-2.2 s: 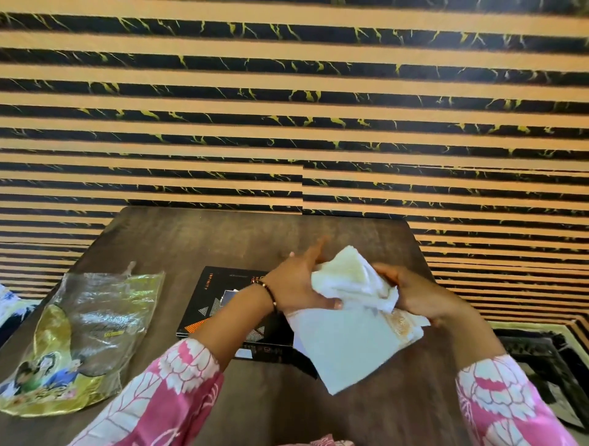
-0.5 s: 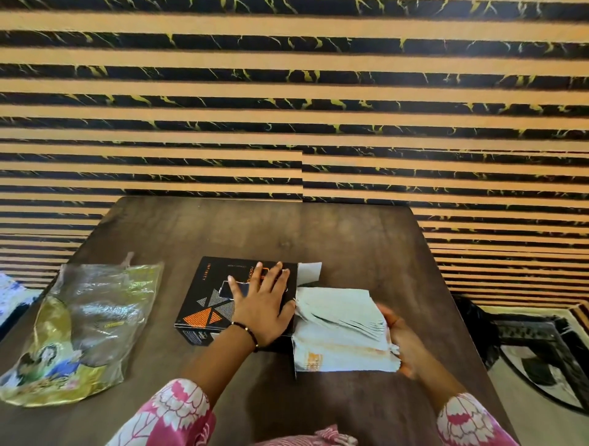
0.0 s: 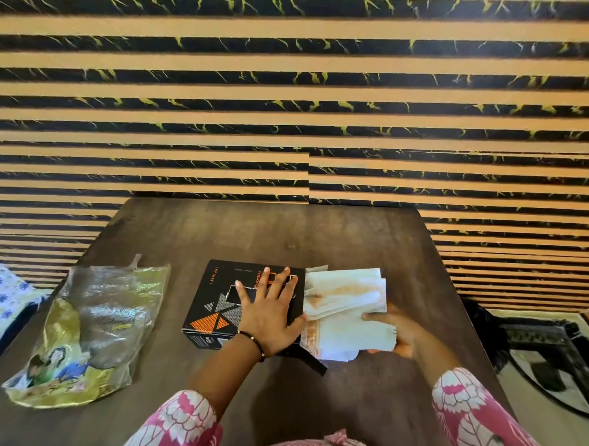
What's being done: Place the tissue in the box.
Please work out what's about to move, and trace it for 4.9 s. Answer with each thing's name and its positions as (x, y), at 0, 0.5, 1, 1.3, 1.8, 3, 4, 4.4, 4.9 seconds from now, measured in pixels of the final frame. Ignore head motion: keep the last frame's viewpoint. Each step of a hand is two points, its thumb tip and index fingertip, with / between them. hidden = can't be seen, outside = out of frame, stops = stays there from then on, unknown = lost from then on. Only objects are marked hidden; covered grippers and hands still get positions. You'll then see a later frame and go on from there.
stack of white tissues: (347, 313) (346, 319) (341, 315) (343, 320) (338, 310) (336, 307) (389, 258) (363, 308) (356, 314)
left hand: (307, 311)/(294, 271) (309, 318)/(295, 271) (307, 318)/(298, 273) (308, 318)/(300, 274) (307, 317)/(299, 272) (308, 313)/(300, 271) (315, 272)/(326, 283) (340, 302)/(340, 284) (305, 309)/(292, 284)
right hand: (360, 318)/(355, 305) (357, 286)/(356, 307) (355, 311)/(354, 286) (356, 322)/(352, 295) (359, 304)/(358, 304) (347, 305)/(340, 304) (382, 293)/(381, 284) (383, 328)/(364, 306) unknown

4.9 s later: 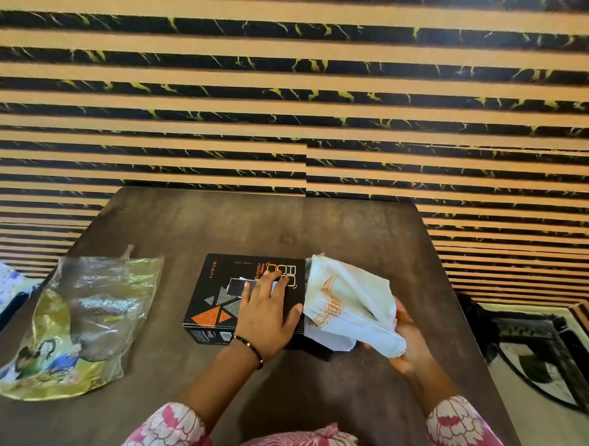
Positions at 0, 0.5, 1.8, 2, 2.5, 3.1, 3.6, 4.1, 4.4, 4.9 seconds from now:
stack of white tissues: (352, 308) (347, 312) (351, 306) (351, 305) (360, 296) (353, 306) (348, 306) (329, 313) (339, 313) (339, 310)
left hand: (301, 303)/(288, 278) (301, 306)/(288, 276) (321, 299)/(336, 292) (332, 290)/(340, 264) (359, 316)/(357, 313) (343, 296)/(345, 284) (336, 297)/(326, 265) (292, 281)/(281, 257) (289, 279)/(281, 256) (288, 277)/(280, 254)

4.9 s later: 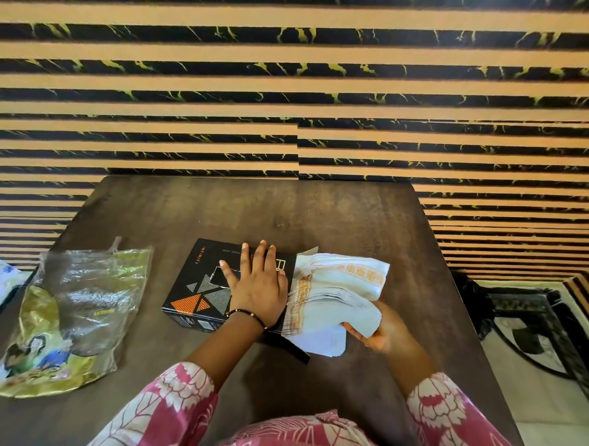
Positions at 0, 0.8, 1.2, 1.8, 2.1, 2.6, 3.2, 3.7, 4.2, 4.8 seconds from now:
stack of white tissues: (333, 296) (332, 305) (330, 305) (319, 311) (316, 308) hidden hidden hidden hidden hidden
black box with orange triangles: (228, 285) (227, 288) (224, 290) (231, 296) (232, 299) (231, 300) (224, 302) (218, 304) (220, 306) (224, 303)
left hand: (280, 265)/(272, 241) (304, 281)/(276, 244) (290, 315)/(271, 244) (227, 266)/(194, 245) (229, 267)/(197, 244) (227, 268)/(195, 247) (239, 289)/(235, 251) (295, 344)/(286, 264) (295, 328)/(279, 265) (295, 332)/(296, 275)
right hand: (355, 297)/(346, 292) (338, 308)/(333, 298) (345, 314)/(340, 300) (336, 319)/(334, 289) (328, 308)/(329, 289) (300, 308)/(294, 304) (297, 307)/(289, 304) (315, 311)/(310, 310) (322, 248)/(296, 259) (336, 302)/(304, 305)

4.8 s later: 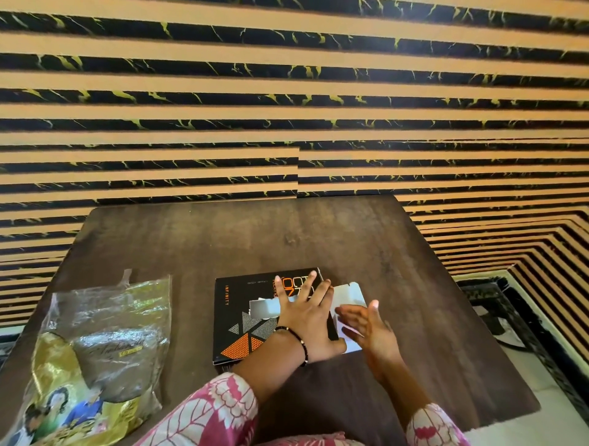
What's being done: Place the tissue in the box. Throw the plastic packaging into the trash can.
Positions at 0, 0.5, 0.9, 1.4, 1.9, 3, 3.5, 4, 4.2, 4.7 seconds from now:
black box with orange triangles: (271, 317) (271, 319) (270, 319) (272, 318) (270, 318) (275, 219) (269, 206) stops
clear and gold plastic packaging: (94, 366) (94, 366) (94, 366) (94, 366) (94, 366) (94, 366) (94, 366) (94, 366) (100, 361) (220, 314)
left hand: (344, 334)/(332, 282) (349, 336)/(332, 275) (353, 336)/(327, 270) (348, 314)/(317, 265) (328, 299)/(313, 262) (262, 204)/(253, 189) (256, 194)/(246, 178) (206, 294)/(164, 281) (196, 334)/(150, 329) (246, 297)/(231, 271)
right hand: (372, 301)/(341, 309) (361, 307)/(355, 311) (365, 295)/(356, 308) (328, 297)/(317, 286) (322, 299)/(326, 276) (285, 204)/(293, 191) (278, 191)/(285, 178) (278, 294)/(270, 272) (276, 334)/(270, 311) (309, 342)/(305, 325)

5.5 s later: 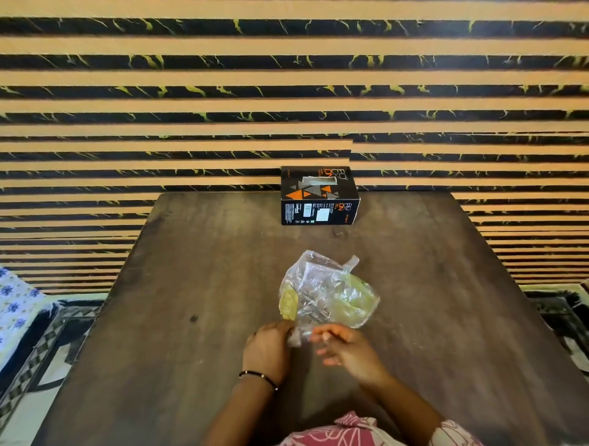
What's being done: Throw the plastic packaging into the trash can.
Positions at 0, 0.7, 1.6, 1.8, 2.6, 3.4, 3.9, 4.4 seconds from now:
clear and gold plastic packaging: (322, 294) (385, 356) outside outside outside (566, 305) (492, 320) (456, 317)
left hand: (286, 335)/(296, 319) (388, 381)/(378, 347) outside outside outside (555, 285)/(537, 280) (493, 319)/(473, 306) (492, 319)/(475, 312)
right hand: (321, 338)/(312, 333) (374, 383)/(371, 361) outside outside outside outside (508, 308)/(504, 308) (478, 320)/(469, 317)

